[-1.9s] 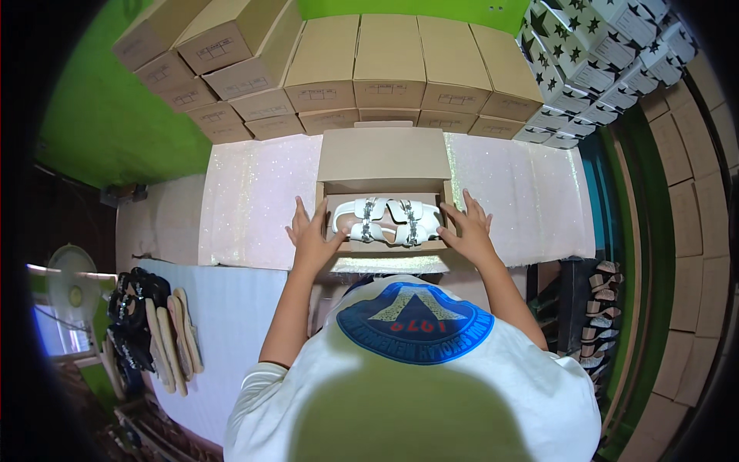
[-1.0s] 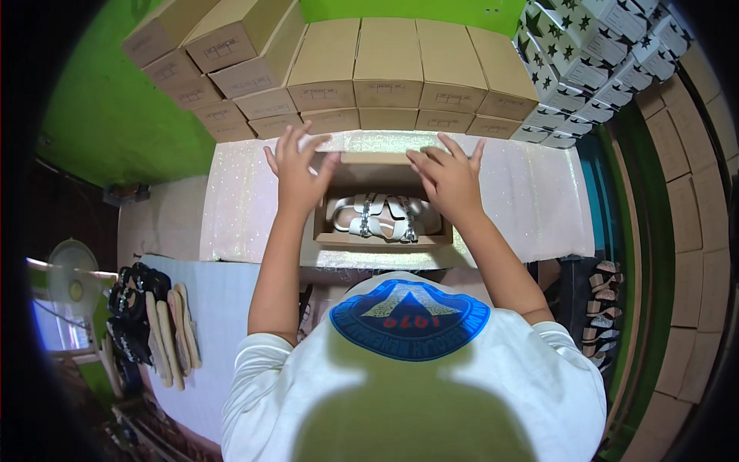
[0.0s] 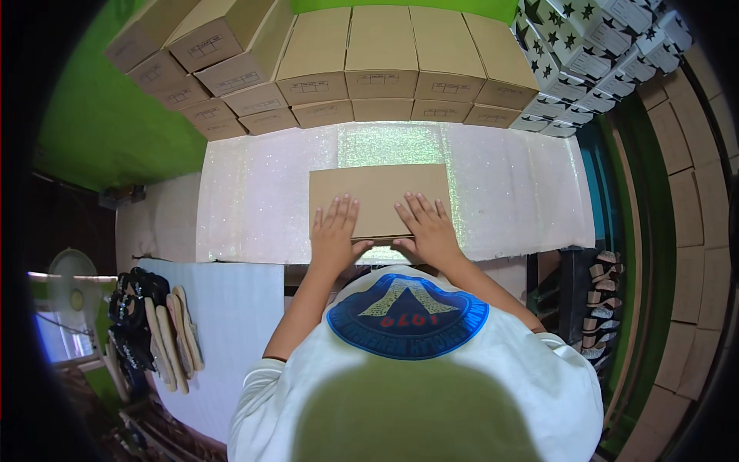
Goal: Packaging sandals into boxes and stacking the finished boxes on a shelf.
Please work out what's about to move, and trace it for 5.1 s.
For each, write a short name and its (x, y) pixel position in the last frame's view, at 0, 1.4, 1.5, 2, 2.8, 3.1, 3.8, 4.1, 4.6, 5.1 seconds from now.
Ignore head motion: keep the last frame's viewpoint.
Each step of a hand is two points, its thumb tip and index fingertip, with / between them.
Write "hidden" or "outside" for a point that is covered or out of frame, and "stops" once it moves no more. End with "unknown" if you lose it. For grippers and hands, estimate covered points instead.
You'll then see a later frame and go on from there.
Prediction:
brown cardboard shoebox: (379, 202) (382, 174) (382, 170) (382, 163) (392, 202) (416, 213) (454, 326) (483, 358) (521, 411) (536, 457)
left hand: (369, 243)/(356, 200) (350, 177)/(332, 143) (353, 192)/(333, 142) (348, 189)/(334, 138) (333, 242)/(321, 199) (352, 255)/(346, 216) (387, 346)/(389, 336) (407, 372)/(424, 376) (452, 424)/(472, 434) outside
right hand: (397, 243)/(399, 205) (411, 186)/(422, 141) (411, 195)/(421, 140) (420, 186)/(416, 136) (450, 228)/(434, 202) (474, 241)/(464, 221) (505, 338)/(504, 335) (527, 362)/(528, 364) (548, 407)/(551, 414) (554, 446)/(557, 459)

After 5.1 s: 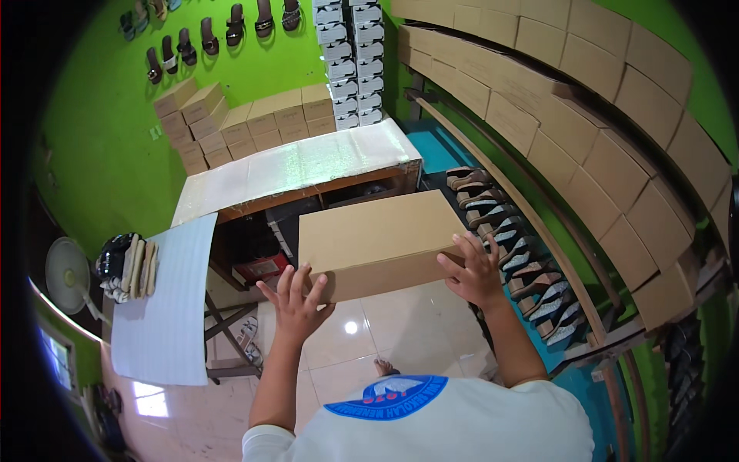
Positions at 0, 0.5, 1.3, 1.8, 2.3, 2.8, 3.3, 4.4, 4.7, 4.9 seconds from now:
brown cardboard shoebox: (381, 244) (479, 276) hidden hidden (697, 99) (687, 90) (694, 116) hidden hidden hidden
left hand: (328, 301)/(323, 274) (377, 341)/(352, 345) unknown
right hand: (451, 274)/(440, 259) (557, 299)/(568, 298) unknown

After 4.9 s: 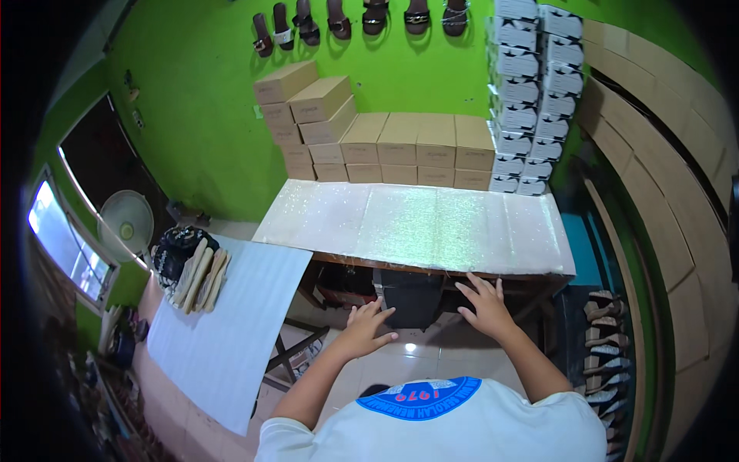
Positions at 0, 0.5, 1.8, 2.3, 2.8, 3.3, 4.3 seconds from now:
brown cardboard shoebox: (319, 99) (319, 99) (316, 96) (347, 117) (393, 203) (393, 208) (398, 214)
left hand: (393, 338)/(389, 309) (322, 234)/(322, 218) (315, 111)/(302, 108) (343, 157)/(330, 138) (371, 238)/(361, 220) (375, 238)/(349, 220) (373, 214)/(369, 204)
right hand: (460, 312)/(459, 286) (365, 215)/(358, 193) (322, 105)/(343, 94) (363, 154)/(385, 135) (394, 255)/(405, 240) (377, 230)/(377, 219) (400, 224)/(406, 209)

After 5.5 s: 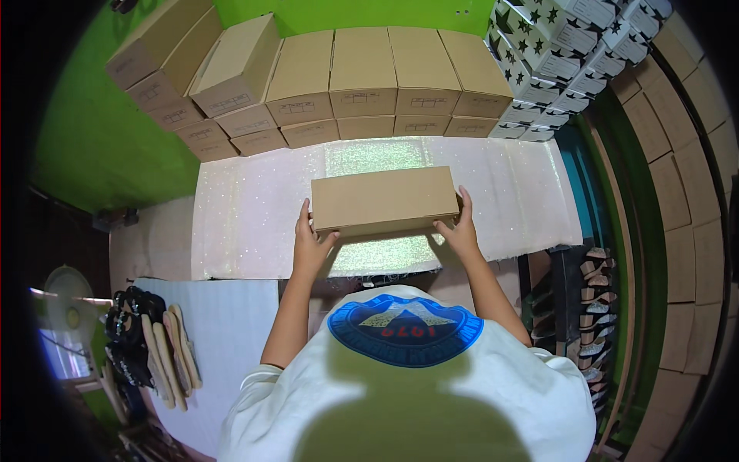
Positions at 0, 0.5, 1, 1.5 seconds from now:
left hand: (339, 234)/(304, 200) (359, 236)/(357, 198) (339, 235)/(324, 199) (330, 235)/(305, 206)
right hand: (437, 221)/(459, 187) (418, 225)/(427, 191) (424, 226)/(431, 197) (429, 222)/(451, 188)

